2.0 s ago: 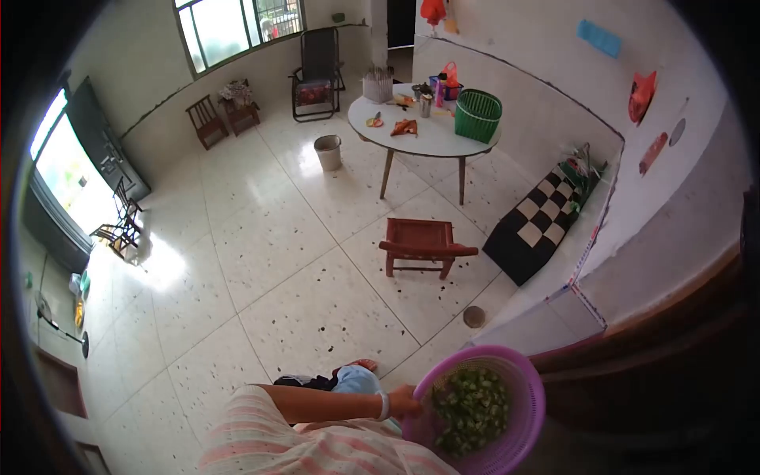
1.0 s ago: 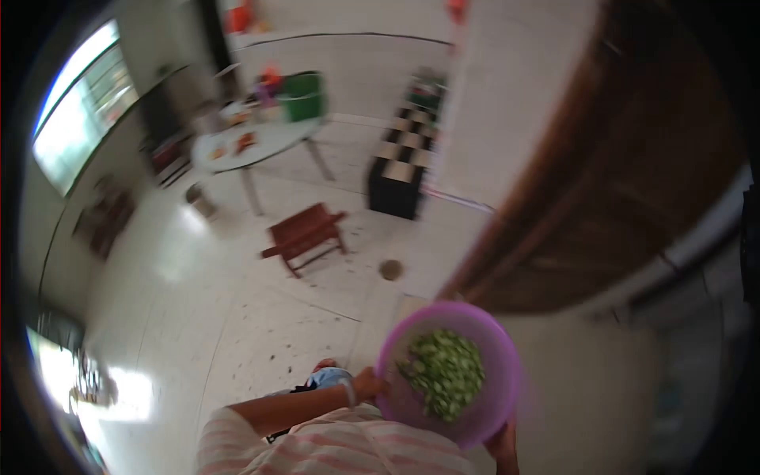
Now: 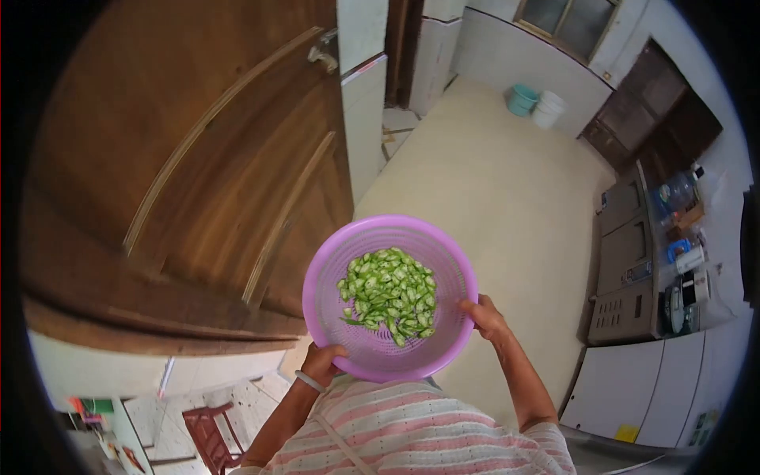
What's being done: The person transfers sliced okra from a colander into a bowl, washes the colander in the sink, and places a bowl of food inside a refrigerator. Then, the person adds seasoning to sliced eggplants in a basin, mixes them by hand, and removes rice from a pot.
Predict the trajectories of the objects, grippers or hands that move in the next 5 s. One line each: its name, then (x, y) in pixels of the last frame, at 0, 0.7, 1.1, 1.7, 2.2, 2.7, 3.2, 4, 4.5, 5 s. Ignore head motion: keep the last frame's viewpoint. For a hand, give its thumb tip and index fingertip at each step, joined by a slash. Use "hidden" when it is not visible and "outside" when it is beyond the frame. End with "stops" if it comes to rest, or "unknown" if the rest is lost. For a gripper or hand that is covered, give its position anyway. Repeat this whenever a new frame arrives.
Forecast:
purple plastic colander: (389, 298) (459, 166) (463, 126) (432, 109) (451, 108) (473, 99) (468, 84) (447, 62) (408, 45) (354, 41)
sliced green okra: (388, 293) (459, 166) (463, 127) (430, 111) (450, 111) (472, 101) (468, 86) (446, 64) (407, 46) (354, 42)
left hand: (344, 353)/(346, 336) (450, 158)/(446, 158) (462, 116)/(456, 117) (458, 101)/(452, 104) (489, 89)/(484, 96) (498, 76)/(496, 83) (491, 64)/(490, 70) (471, 46)/(470, 51) (433, 28)/(430, 32) (378, 21)/(375, 24)
right hand: (458, 305)/(457, 303) (530, 141)/(516, 150) (514, 92)/(510, 97) (427, 57)/(425, 57) (360, 16)/(360, 19) (338, 16)/(339, 19) (333, 17)/(336, 20) (371, 40)/(376, 40) (385, 23)/(389, 27) (358, 18)/(359, 19)

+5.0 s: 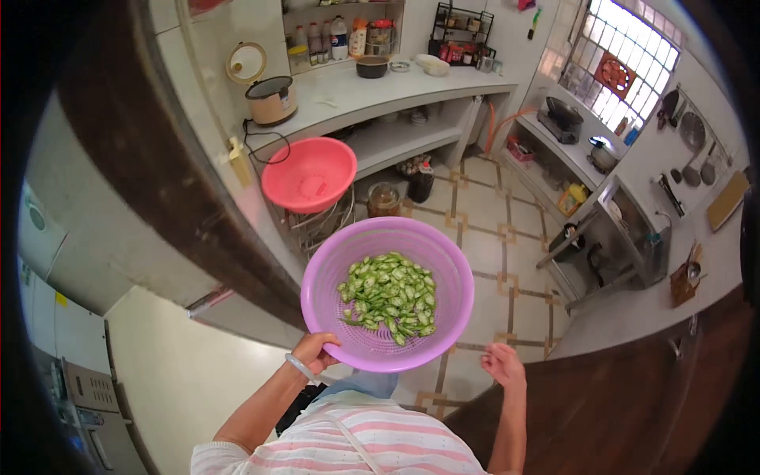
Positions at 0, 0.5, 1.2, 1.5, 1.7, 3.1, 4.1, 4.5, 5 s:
purple plastic colander: (387, 294) (431, 180) (444, 109) (438, 90) (433, 83) (432, 74) stops
sliced green okra: (388, 294) (430, 186) (441, 115) (436, 96) (430, 89) (427, 79) stops
left hand: (340, 329)/(343, 322) (410, 187)/(410, 187) (443, 103)/(441, 105) (439, 84)/(437, 85) (434, 76)/(431, 78) (452, 164)/(448, 169) (480, 180)/(474, 184) (487, 177)/(481, 178) (487, 177)/(482, 180)
right hand: (502, 335)/(497, 338) (506, 325)/(504, 326) (519, 159)/(520, 161) (490, 91)/(485, 94) (472, 72)/(466, 76) (450, 103)/(454, 103) (451, 141)/(451, 143) (439, 127)/(439, 123) (423, 116)/(423, 111)

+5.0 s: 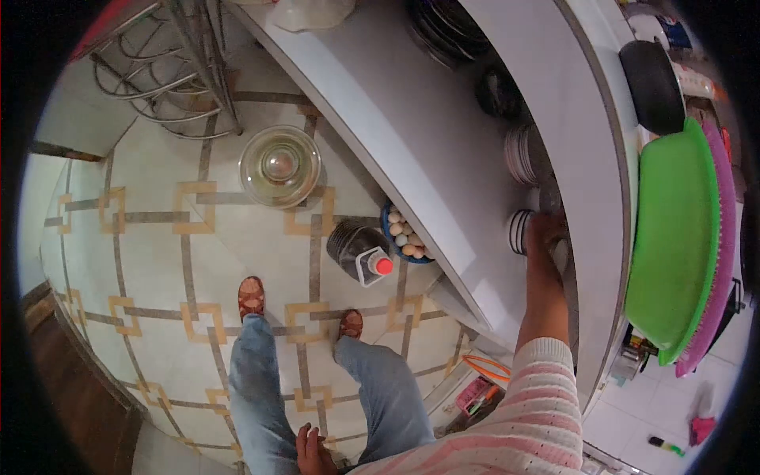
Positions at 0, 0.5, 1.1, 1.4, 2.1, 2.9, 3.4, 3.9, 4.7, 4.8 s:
stainless steel bowl: hidden hidden hidden hidden (441, 11) outside hidden hidden hidden hidden
left hand: (324, 443)/(315, 429) (344, 420)/(339, 406) (345, 411)/(344, 395) (339, 414)/(333, 399) (318, 414)/(314, 393) (301, 432)/(292, 414) unknown
right hand: (548, 206)/(561, 207) (551, 213)/(560, 216) (544, 206)/(550, 207) (544, 207)/(549, 207) (439, 25)/(453, 17) (406, 43)/(412, 37) unknown

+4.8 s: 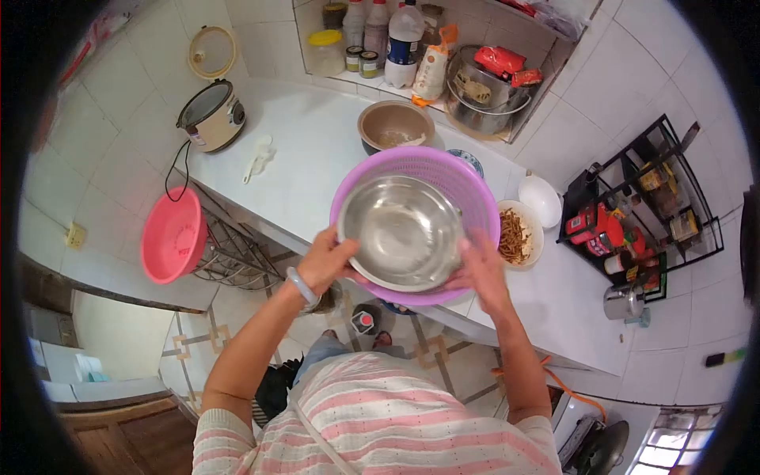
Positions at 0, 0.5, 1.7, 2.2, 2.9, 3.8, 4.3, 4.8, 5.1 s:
purple plastic colander: (416, 223) (412, 225) (403, 193) (397, 184) (401, 151) (291, 132) (353, 139) (411, 142) (407, 144)
stainless steel bowl: (400, 233) (424, 251) (384, 210) (369, 200) (385, 207) (418, 211) (345, 227) stops
sliced green okra: (424, 224) (410, 207) (398, 200) (390, 206) (399, 213) (422, 212) (338, 226) stops
left hand: (359, 235)/(363, 228) (346, 231)/(333, 241) (326, 225)/(330, 213) (313, 229)/(319, 214) (301, 212)/(306, 198) (252, 198)/(254, 191) (288, 205)/(292, 196) (323, 204)/(327, 191) (317, 192)/(320, 180)
right hand: (459, 249)/(466, 236) (469, 252)/(461, 259) (425, 233)/(422, 233) (415, 230)/(415, 219) (435, 234)/(428, 227) (451, 243)/(454, 229) (423, 163)/(435, 146) (335, 167)/(340, 158) (397, 151)/(403, 137)

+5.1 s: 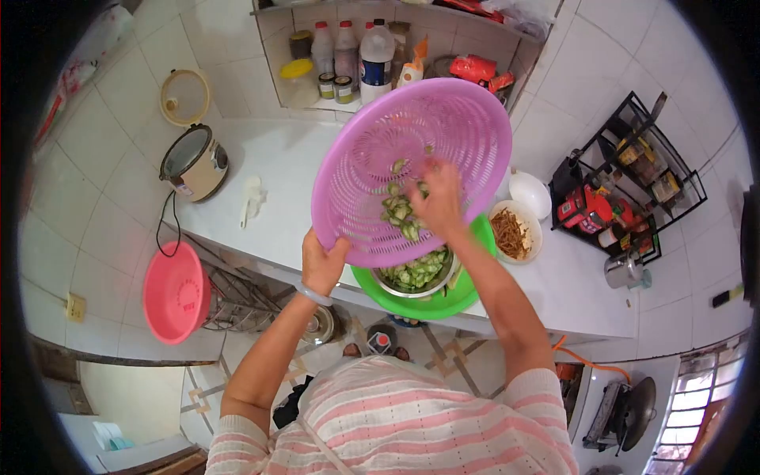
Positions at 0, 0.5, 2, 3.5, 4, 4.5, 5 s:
purple plastic colander: (412, 172) (418, 177) (381, 168) (584, 415) outside hidden outside
left hand: (346, 238)/(345, 225) (345, 241)/(343, 219) (307, 235)/(303, 214) (540, 436)/(541, 421) outside unknown
right hand: (415, 185)/(418, 170) (399, 178)/(404, 164) (401, 246)/(402, 238) (546, 460)/(549, 452) outside unknown

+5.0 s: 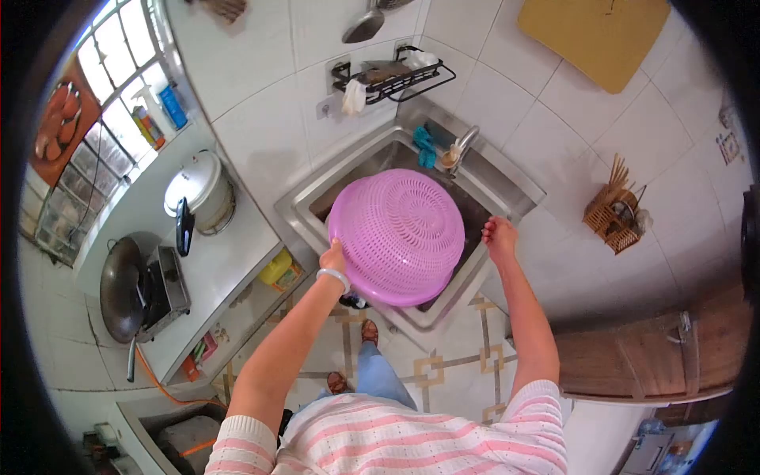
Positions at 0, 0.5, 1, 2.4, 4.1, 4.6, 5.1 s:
purple plastic colander: (395, 236) (410, 204) (416, 208) (396, 183) (414, 211) (381, 205) (295, 278)
left hand: (335, 239)/(345, 245) (357, 198)/(363, 210) (365, 197)/(373, 208) (352, 191)/(359, 193) (368, 194)/(373, 207) (336, 197)/(341, 217) (231, 319)/(249, 312)
right hand: (497, 217)/(490, 220) (449, 169)/(456, 170) (430, 149)/(429, 157) (420, 184)/(429, 172) (434, 168)/(436, 155) (460, 172)/(454, 172) (436, 209)/(437, 208)

